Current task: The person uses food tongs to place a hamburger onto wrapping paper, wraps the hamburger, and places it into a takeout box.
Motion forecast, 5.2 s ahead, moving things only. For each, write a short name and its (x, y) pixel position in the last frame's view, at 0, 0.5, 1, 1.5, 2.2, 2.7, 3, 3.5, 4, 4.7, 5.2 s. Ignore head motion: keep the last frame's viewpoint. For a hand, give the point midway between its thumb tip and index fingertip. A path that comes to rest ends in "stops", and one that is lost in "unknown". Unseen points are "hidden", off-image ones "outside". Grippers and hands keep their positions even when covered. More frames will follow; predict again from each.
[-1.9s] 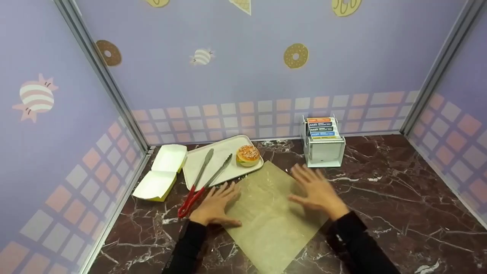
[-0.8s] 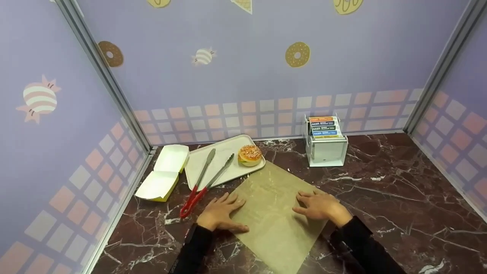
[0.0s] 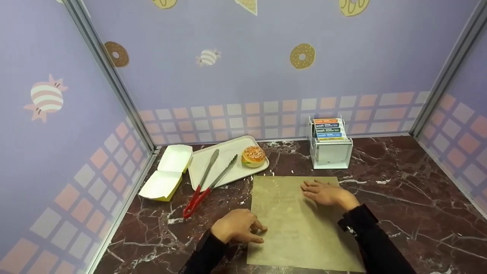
red-handled metal tongs: (206, 185) (206, 185) (206, 185) (207, 183) (209, 183) (210, 168) (248, 167) (289, 186) (292, 179) (347, 154) (366, 156)
left hand: (261, 233) (260, 231) (227, 179) (197, 186) (200, 189) (204, 175) (242, 180) (278, 200) (272, 192) (261, 220) unknown
right hand: (300, 186) (299, 186) (306, 168) (312, 172) (310, 183) (310, 161) (313, 152) (282, 175) (287, 171) (349, 140) (365, 144)

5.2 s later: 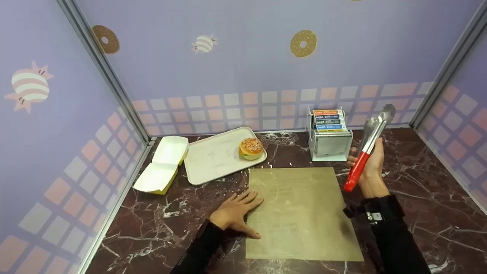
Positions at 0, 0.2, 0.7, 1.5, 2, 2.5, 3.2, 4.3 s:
red-handled metal tongs: (367, 149) (361, 150) (318, 141) (260, 160) (264, 161) (266, 162) (267, 163) (324, 176)
sesame-seed hamburger: (251, 148) (251, 148) (251, 148) (251, 148) (251, 148) (250, 148) (251, 149) (293, 157)
right hand: (366, 137) (360, 137) (311, 124) (260, 147) (264, 154) (264, 156) (263, 158) (318, 170)

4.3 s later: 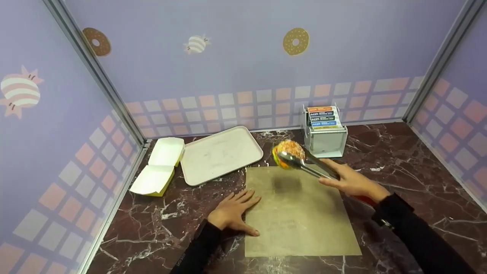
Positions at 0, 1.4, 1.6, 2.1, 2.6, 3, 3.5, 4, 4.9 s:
red-handled metal tongs: (320, 172) (337, 200) (337, 202) (333, 193) (355, 149) (370, 144) (385, 143) (387, 141) (301, 169)
sesame-seed hamburger: (288, 155) (293, 197) stops
right hand: (314, 167) (324, 197) (324, 198) (323, 189) (343, 144) (364, 132) (386, 130) (393, 129) (295, 159)

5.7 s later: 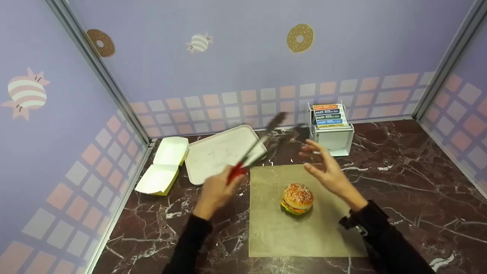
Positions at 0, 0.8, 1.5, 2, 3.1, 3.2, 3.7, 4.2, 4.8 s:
brown wrapping paper: (300, 221) (300, 221) (300, 221) (300, 221) (302, 221) (303, 221) (301, 220) (311, 216) (315, 217)
red-handled metal tongs: (250, 155) (200, 170) stops
left hand: (238, 174) (188, 178) (190, 175) (253, 176) (282, 175) (288, 178) (261, 166) (297, 197) (303, 206)
right hand: (303, 149) (321, 180) (322, 181) (322, 181) (322, 181) (322, 180) (323, 181) (323, 181) (344, 198)

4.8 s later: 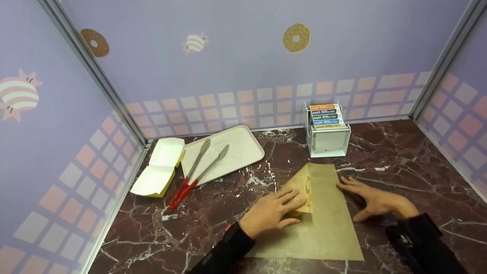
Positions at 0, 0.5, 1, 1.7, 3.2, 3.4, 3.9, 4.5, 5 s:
brown wrapping paper: (312, 218) (309, 213) (308, 210) (303, 211) (286, 205) (286, 206) (284, 207) (287, 209) (293, 207)
left hand: (299, 207) (296, 202) (295, 202) (296, 202) (281, 184) (278, 186) (275, 186) (283, 189) (287, 190)
right hand: (341, 198) (330, 195) (319, 186) (316, 197) (283, 171) (283, 170) (273, 182) (278, 184) (275, 181)

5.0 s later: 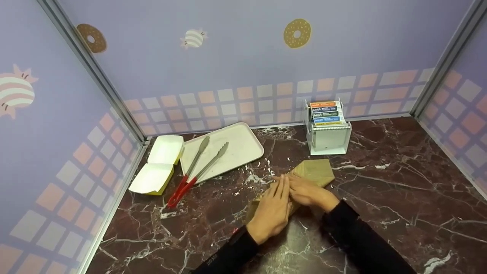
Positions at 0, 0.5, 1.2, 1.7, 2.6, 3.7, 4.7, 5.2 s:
brown wrapping paper: (293, 205) (293, 199) (294, 194) (294, 193) (294, 190) (295, 191) (282, 194) (286, 205)
right hand: (275, 179) (279, 174) (293, 175) (293, 171) (316, 173) (302, 164) (282, 187) (283, 187)

